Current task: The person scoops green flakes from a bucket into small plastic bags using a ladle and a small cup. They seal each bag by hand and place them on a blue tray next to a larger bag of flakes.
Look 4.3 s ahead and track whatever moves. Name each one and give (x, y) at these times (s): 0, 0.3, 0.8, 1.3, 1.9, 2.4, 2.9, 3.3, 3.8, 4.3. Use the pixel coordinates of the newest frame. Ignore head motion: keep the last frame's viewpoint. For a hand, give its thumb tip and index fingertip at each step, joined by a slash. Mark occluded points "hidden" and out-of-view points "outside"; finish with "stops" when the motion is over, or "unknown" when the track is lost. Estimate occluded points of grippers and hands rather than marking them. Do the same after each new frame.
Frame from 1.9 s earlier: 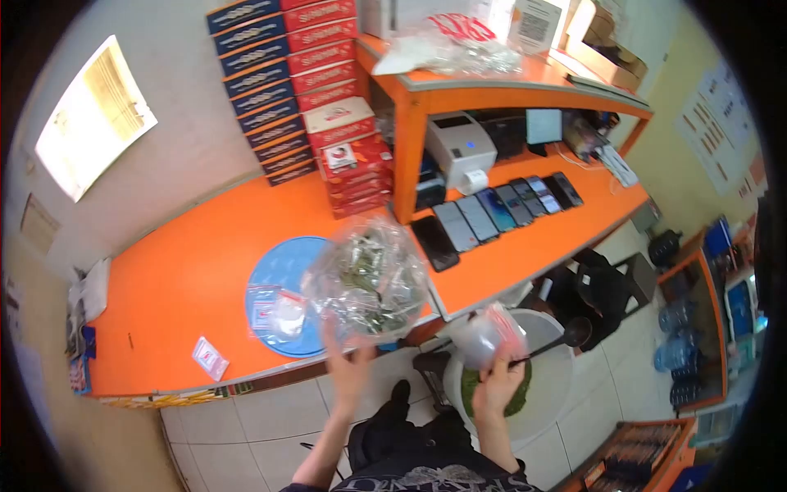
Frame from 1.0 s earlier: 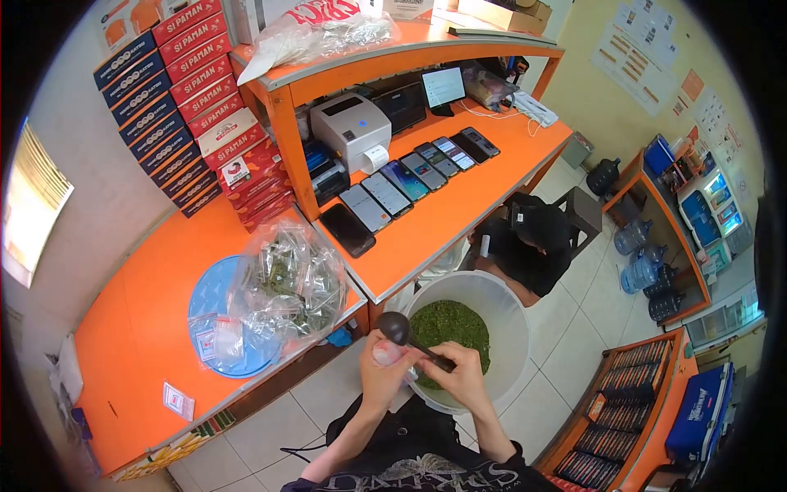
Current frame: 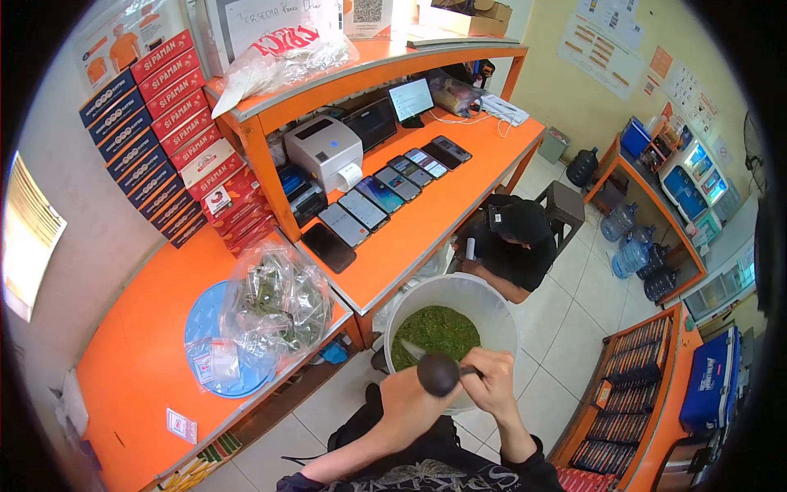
black plastic ladle: (446, 373) (443, 387) (520, 363) (503, 309) (431, 361) (466, 377) (482, 337) (498, 368) (516, 327) (291, 277)
stack of small empty zip bags: (415, 381) (431, 389) (460, 403) (419, 350) (364, 369) (349, 380) (442, 358) (434, 349) (418, 363) (289, 389)
small clear zip bag: (414, 352) (442, 338) (464, 354) (456, 364) (376, 345) (337, 347) (455, 345) (446, 334) (448, 362) (280, 331)
left hand: (451, 383)/(445, 373) (456, 376)/(452, 369) (471, 385)/(460, 392) (455, 359)/(450, 330) (377, 345)/(367, 316) (337, 339)/(344, 327) (460, 358)/(457, 326) (457, 348)/(447, 315) (445, 348)/(443, 339) (255, 369)/(260, 352)
right hand: (459, 372)/(464, 373) (458, 373)/(464, 370) (478, 371)/(482, 363) (465, 359)/(466, 335) (458, 365)/(451, 361) (490, 365)/(483, 367) (528, 352)/(516, 341) (510, 404)/(509, 384) (465, 350)/(463, 350) (290, 314)/(287, 301)

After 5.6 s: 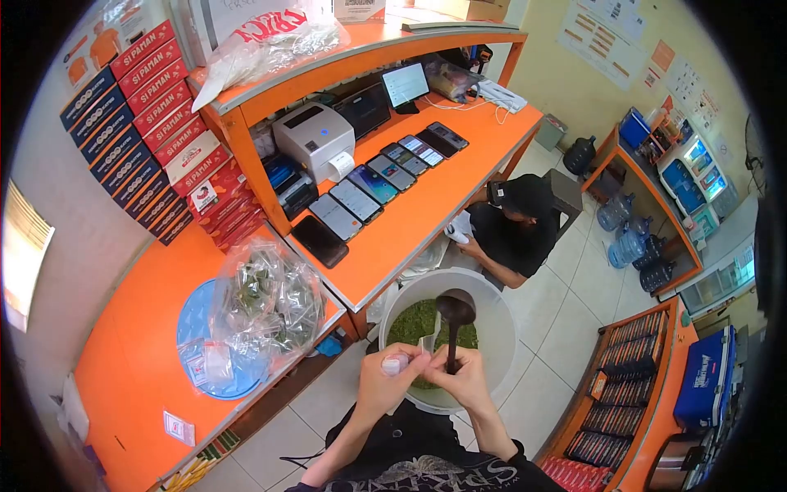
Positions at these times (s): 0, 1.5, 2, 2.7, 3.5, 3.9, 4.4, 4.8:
black plastic ladle: (454, 323) (503, 383) (449, 301) (429, 357) (493, 357) (485, 336) (495, 352) (495, 330)
stack of small empty zip bags: (393, 365) (441, 377) (426, 358) (358, 372) (411, 363) (436, 346) (429, 351) (383, 368)
small clear zip bag: (430, 338) (448, 343) (462, 334) (367, 343) (425, 351) (451, 337) (444, 338) (422, 374)
left hand: (426, 361)/(418, 357) (469, 376)/(458, 380) (447, 350)/(441, 341) (376, 352)/(365, 323) (434, 363)/(426, 324) (460, 353)/(457, 316) (458, 358)/(449, 318) (412, 362)/(412, 354)
right hand: (423, 369)/(431, 369) (467, 372)/(475, 367) (463, 339)/(470, 321) (449, 359)/(442, 351) (533, 351)/(518, 347) (527, 354)/(513, 339) (483, 392)/(498, 366) (438, 362)/(435, 359)

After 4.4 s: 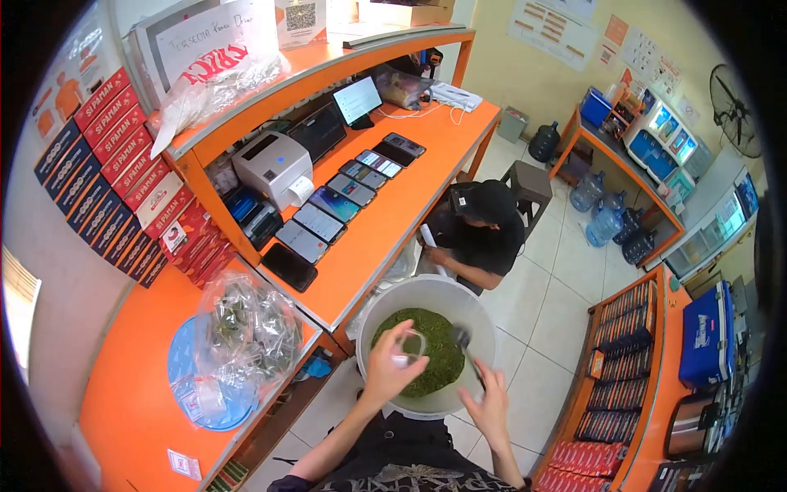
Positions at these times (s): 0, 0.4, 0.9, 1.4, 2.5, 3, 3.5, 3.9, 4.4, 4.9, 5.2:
black plastic ladle: (469, 353) (457, 333) (241, 375) (323, 337) (435, 336) (438, 347) (441, 357) (435, 378) (451, 361) (449, 366) (450, 377)
stack of small empty zip bags: (398, 360) (354, 382) (266, 428) (303, 387) (370, 408) (392, 403) (413, 397) (430, 392) (407, 399) (429, 388) hidden
small clear zip bag: (412, 346) (392, 384) (238, 391) hidden hidden hidden hidden hidden hidden hidden hidden
small clear zip bag: hidden hidden hidden hidden (399, 379) (420, 378) (437, 375) (478, 366) (438, 384) (459, 371) (456, 374)
left hand: (429, 364)/(413, 326) (381, 373)/(380, 365) (238, 409)/(235, 400) (286, 364)/(276, 360) (376, 378)/(380, 374) unknown
right hand: (463, 394)/(474, 366) (405, 371)/(403, 368) (253, 370)/(237, 357) (312, 383)/(312, 371) (424, 374)/(414, 377) unknown

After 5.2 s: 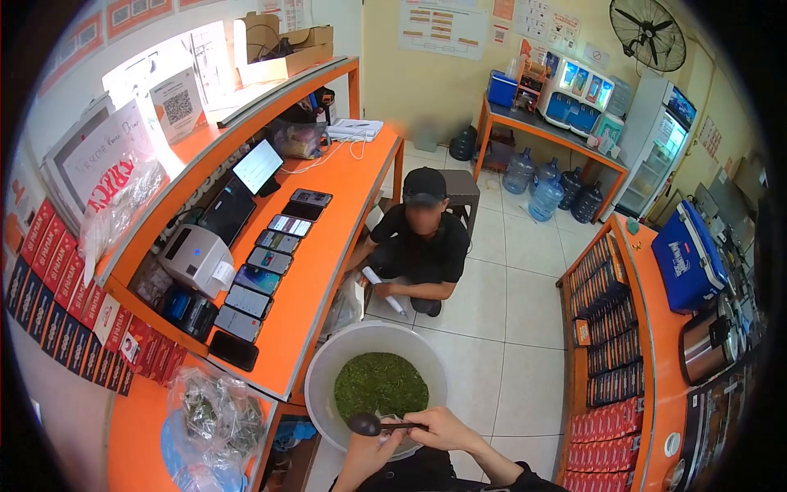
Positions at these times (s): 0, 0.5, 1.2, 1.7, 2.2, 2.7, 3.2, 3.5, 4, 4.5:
black plastic ladle: (381, 426) (359, 411) (399, 388) (356, 387) (408, 360) (376, 361) (383, 423) (410, 419) (385, 409) (402, 396)
stack of small empty zip bags: hidden hidden hidden hidden (343, 429) (326, 436) (284, 462) (286, 463) (339, 430) (333, 418)
small clear zip bag: (387, 421) (371, 408) (390, 406) (378, 421) (384, 416) (339, 422) (269, 443) (266, 442) (347, 420) (344, 406)
left hand: (400, 430)/(401, 428) (380, 423)/(376, 416) (384, 423)/(382, 422) (382, 422)/(377, 421) (365, 418)/(361, 402) (350, 432)/(330, 405) (249, 440)/(266, 425) (257, 438)/(263, 424) (362, 429)/(342, 400) (362, 413)/(337, 385)
right hand: (408, 431)/(406, 429) (388, 426)/(386, 421) (389, 406)/(399, 405) (383, 417)/(383, 384) (393, 422)/(384, 393) (397, 395)/(395, 377) (396, 417)/(395, 418) (424, 401)/(418, 405) (425, 402)/(405, 398) (436, 427)/(420, 413)

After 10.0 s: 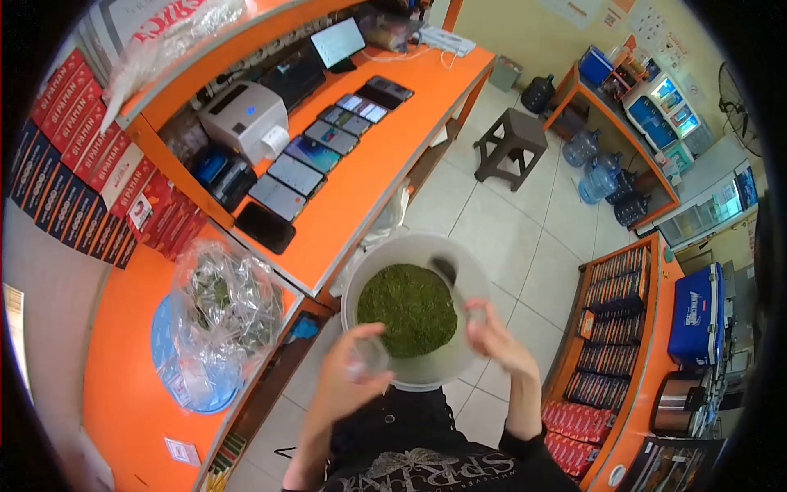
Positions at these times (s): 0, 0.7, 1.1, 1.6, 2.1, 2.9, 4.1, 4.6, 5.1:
black plastic ladle: (453, 285) (444, 341) (458, 334) (466, 323) (481, 338) (163, 310) (404, 338) (380, 304) (470, 273)
stack of small empty zip bags: (357, 369) (303, 371) (385, 347) (404, 331) (392, 359) (217, 428) (373, 375) hidden hidden
small clear zip bag: (370, 354) (292, 339) (397, 336) (420, 318) (419, 348) (195, 365) hidden hidden hidden
small clear zip bag: hidden hidden hidden hidden hidden hidden (394, 327) (383, 330) (423, 346)
left hand: (396, 377)/(384, 330) (285, 341)/(305, 320) (408, 347)/(397, 309) (433, 334)/(424, 295) (439, 359)/(414, 320) (189, 426)/(185, 405) (389, 368)/(388, 358) (414, 356)/(408, 354) (421, 360)/(407, 304)
right hand: (455, 332)/(456, 306) (460, 330)/(458, 330) (506, 331)/(487, 325) (501, 363)/(493, 344) (428, 352)/(436, 336) (187, 335)/(180, 321) (396, 367)/(404, 365) (423, 340)/(425, 314) (440, 361)/(435, 310)

